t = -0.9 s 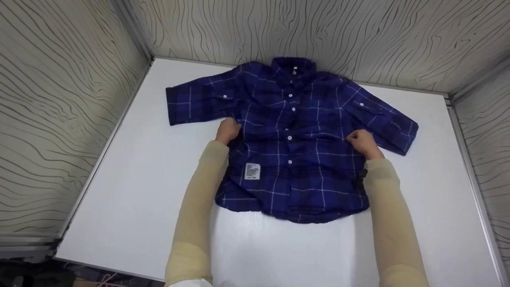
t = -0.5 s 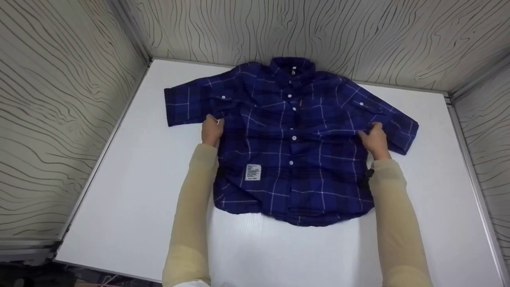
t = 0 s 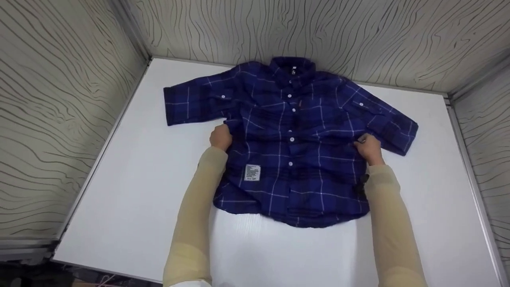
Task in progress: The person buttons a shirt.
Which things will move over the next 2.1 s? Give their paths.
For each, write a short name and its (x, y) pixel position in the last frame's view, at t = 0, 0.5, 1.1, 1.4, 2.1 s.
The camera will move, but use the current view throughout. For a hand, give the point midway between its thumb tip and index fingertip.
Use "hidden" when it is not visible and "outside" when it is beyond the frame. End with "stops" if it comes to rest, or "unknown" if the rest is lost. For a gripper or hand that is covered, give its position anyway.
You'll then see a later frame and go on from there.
left hand: (233, 141) (230, 146) (226, 152) (223, 163) unknown
right hand: (362, 149) (369, 161) (377, 169) (371, 178) unknown

